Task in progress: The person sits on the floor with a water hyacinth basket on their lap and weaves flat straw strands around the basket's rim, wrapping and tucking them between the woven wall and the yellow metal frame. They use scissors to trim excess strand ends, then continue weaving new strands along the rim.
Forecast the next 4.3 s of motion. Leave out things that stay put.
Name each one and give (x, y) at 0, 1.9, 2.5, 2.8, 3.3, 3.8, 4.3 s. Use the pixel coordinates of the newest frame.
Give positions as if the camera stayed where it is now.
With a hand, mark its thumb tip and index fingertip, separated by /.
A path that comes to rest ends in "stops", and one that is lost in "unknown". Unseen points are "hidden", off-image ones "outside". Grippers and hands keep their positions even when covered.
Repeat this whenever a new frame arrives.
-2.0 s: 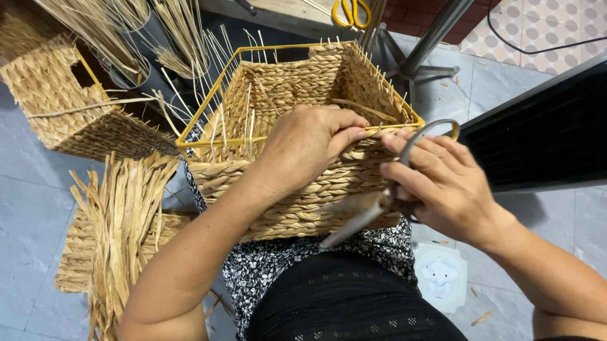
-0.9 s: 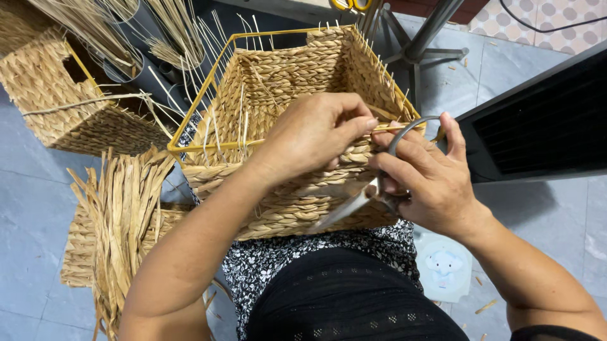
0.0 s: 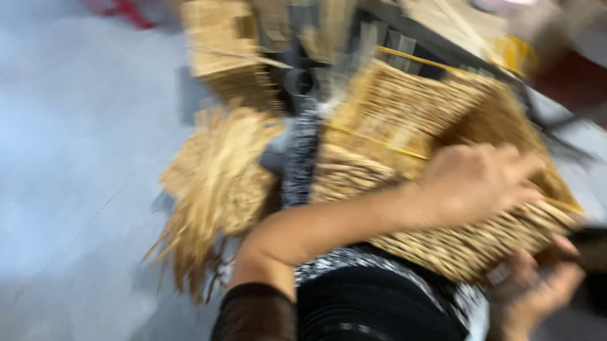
woven basket with yellow metal frame: (441, 166) (420, 162) (425, 169) (438, 169) (453, 168) (456, 157) (448, 138)
large gray metal scissors: (507, 273) (540, 150) (515, 57) hidden hidden hidden hidden
left hand: (535, 195)/(531, 173) (258, 235)/(277, 226) (290, 204)/(297, 206) (305, 205)/(310, 205) (231, 170)/(229, 167) (235, 157)/(230, 155) (213, 133)/(213, 127)
right hand: (518, 246)/(551, 236) (516, 157)/(520, 151) (518, 62)/(530, 45) unknown

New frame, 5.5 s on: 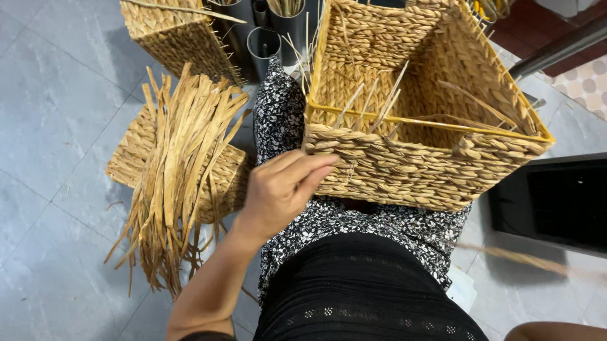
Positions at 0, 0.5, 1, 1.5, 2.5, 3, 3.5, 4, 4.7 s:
woven basket with yellow metal frame: (417, 104) (418, 105) (414, 107) (416, 106) (420, 103) (398, 87) (385, 89) (389, 88) (425, 100)
flat straw strand with dark tip: (522, 259) (515, 174) (469, 154) (355, 147) (393, 208) (327, 218) (304, 174) (331, 160) (289, 181)
left hand: (331, 170)/(333, 156) (379, 139)/(382, 118) (385, 133)/(380, 134) (338, 152)/(337, 158) (392, 165)/(392, 150) (329, 156)/(342, 130) (342, 145)/(346, 98) (371, 129)/(384, 108) (354, 158)/(366, 138)
right hand: (521, 198)/(524, 195) (455, 150)/(467, 146) (425, 136)/(440, 140) (403, 133)/(416, 134) (413, 151)/(412, 144) (381, 139)/(375, 119) (389, 123)/(399, 115) (394, 123)/(402, 116) (386, 122)/(384, 115)

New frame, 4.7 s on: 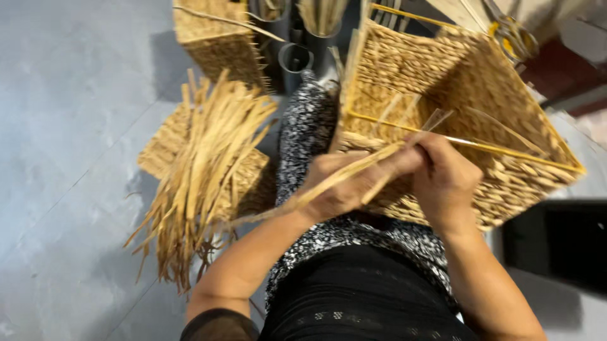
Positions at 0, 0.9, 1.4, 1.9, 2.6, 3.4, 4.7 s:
woven basket with yellow metal frame: (451, 128) (455, 126) (456, 122) (449, 121) (436, 123) (422, 121) (460, 127)
flat straw strand with dark tip: (318, 189) (302, 154) (295, 154) (301, 155) (286, 164) (329, 164) (365, 157)
left hand: (383, 175)/(399, 157) (383, 180)/(366, 160) (374, 155)/(378, 145) (392, 149)/(401, 133) (371, 142)/(363, 135) (254, 129)/(241, 124) (376, 191)/(383, 176)
right hand: (416, 144)/(416, 138) (409, 138)/(420, 138) (400, 165)/(407, 145) (407, 140)/(412, 136) (396, 141)/(401, 139) (439, 149)/(441, 145) (393, 188)/(394, 184)

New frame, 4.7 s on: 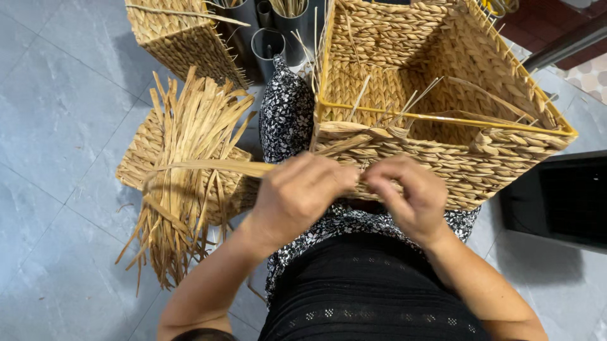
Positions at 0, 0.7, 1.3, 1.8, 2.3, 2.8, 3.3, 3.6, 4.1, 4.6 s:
flat straw strand with dark tip: (337, 148) (251, 171) (256, 173) (262, 191) (249, 186) (234, 181) (323, 165) (328, 160) (335, 150) (327, 144)
long wide straw strand: (237, 167) (241, 139) (242, 145) (247, 138) (229, 146) (245, 111) (221, 143) (254, 140) (262, 128) (210, 183)
left hand: (353, 181)/(357, 166) (353, 139)/(353, 119) (354, 146)/(350, 131) (353, 147)/(360, 124) (341, 134)/(344, 126) (347, 146)/(343, 131) (348, 135)/(350, 121) (332, 141)/(325, 116) (325, 155)/(316, 121) (316, 137)/(318, 128)
right hand: (372, 174)/(373, 170) (378, 150)/(388, 148) (376, 126)/(383, 123) (380, 121)/(388, 120) (356, 146)/(358, 123) (360, 122)/(366, 116) (367, 118)/(370, 114) (356, 120)/(353, 115) (356, 117)/(363, 114) (349, 141)/(346, 119)

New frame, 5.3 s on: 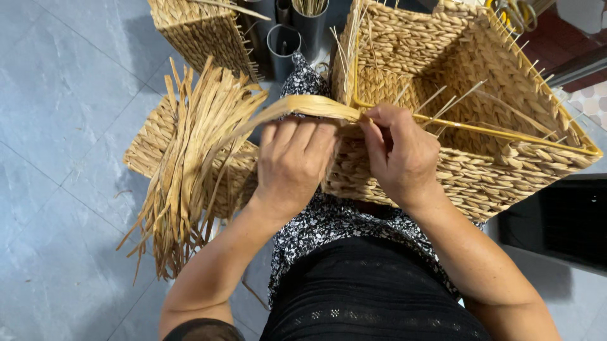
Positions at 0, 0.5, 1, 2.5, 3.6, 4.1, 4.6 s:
woven basket with yellow metal frame: (460, 114) (463, 114) (466, 115) (457, 120) (459, 116) (474, 111) (465, 107)
flat straw strand with dark tip: (337, 137) (311, 173) (288, 187) (288, 187) (288, 187) (288, 187) (324, 131)
long wide straw strand: (270, 112) (274, 96) (278, 165) (384, 218) (234, 104) (239, 109) (241, 105)
left hand: (339, 142)/(335, 124) (342, 113)/(349, 105) (344, 111)/(357, 102) (317, 109)/(321, 103) (169, 86)/(209, 76) (308, 144)/(309, 144) (344, 135)/(342, 112)
right hand: (366, 119)/(375, 112) (377, 138)/(366, 110) (367, 147)/(366, 104) (480, 178)/(471, 178) (483, 178)/(475, 177) (408, 156)/(412, 144) (378, 131)/(375, 119)

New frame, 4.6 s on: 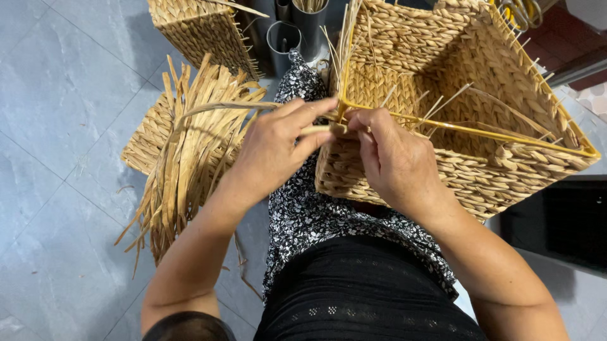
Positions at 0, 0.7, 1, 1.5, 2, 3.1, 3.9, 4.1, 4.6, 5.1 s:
woven basket with yellow metal frame: (451, 109) (463, 115) (504, 119) (487, 124) (445, 100) (437, 98) (452, 92) (448, 92) (431, 126) (438, 118)
flat straw strand with dark tip: (313, 131) (296, 135) (374, 123) (568, 235) (541, 229) (499, 158) (489, 96) (485, 99) (471, 134) (490, 130)
long wide straw strand: (228, 105) (278, 140) (394, 75) (504, 193) (453, 195) (465, 163) (519, 148) (499, 152) (438, 184) (442, 182)
left hand: (332, 136)/(330, 112) (337, 113)/(342, 112) (330, 60)/(342, 53) (319, 22)/(324, 31) (315, 73)/(308, 71) (574, 109)/(589, 109) (553, 102)/(535, 100) (539, 99)/(529, 102) (287, 81)/(300, 81) (231, 103)/(222, 95)
right hand: (365, 132)/(361, 120) (342, 116)/(351, 117) (479, 113)/(493, 113) outside (596, 135)/(600, 123) outside (606, 109)/outside (602, 105)/outside (596, 127)/(584, 124) (605, 126)/(595, 123)

